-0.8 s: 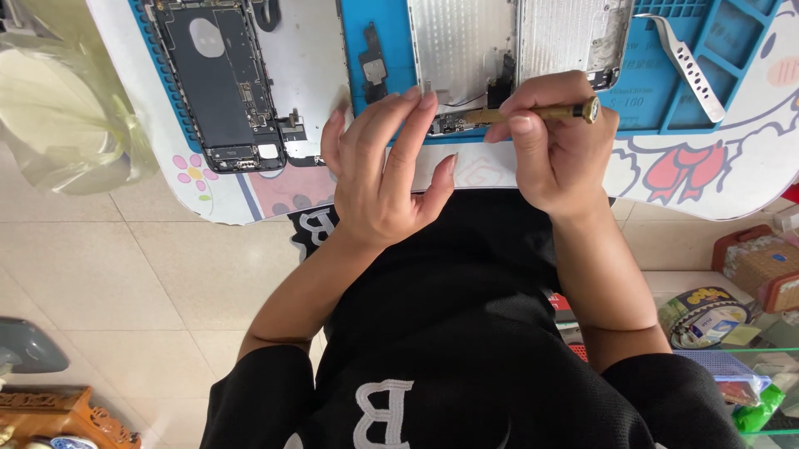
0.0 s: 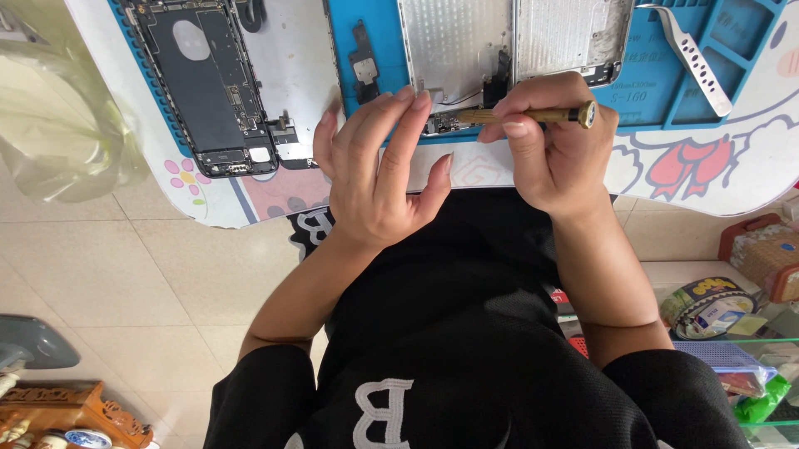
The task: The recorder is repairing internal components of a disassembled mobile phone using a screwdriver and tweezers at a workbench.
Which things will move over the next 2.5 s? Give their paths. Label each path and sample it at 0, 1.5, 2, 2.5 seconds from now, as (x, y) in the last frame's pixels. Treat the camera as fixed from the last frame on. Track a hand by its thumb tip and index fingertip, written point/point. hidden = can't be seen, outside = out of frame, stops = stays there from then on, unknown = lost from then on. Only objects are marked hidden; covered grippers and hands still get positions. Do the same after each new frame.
gold precision screwdriver: (519, 115) (542, 122) (537, 121) (547, 124)
left hand: (448, 153)/(419, 98) (315, 16)/(291, 12) unknown
right hand: (512, 112)/(516, 109) (547, 127)/(545, 111) (542, 125)/(540, 111) (552, 126)/(548, 111)

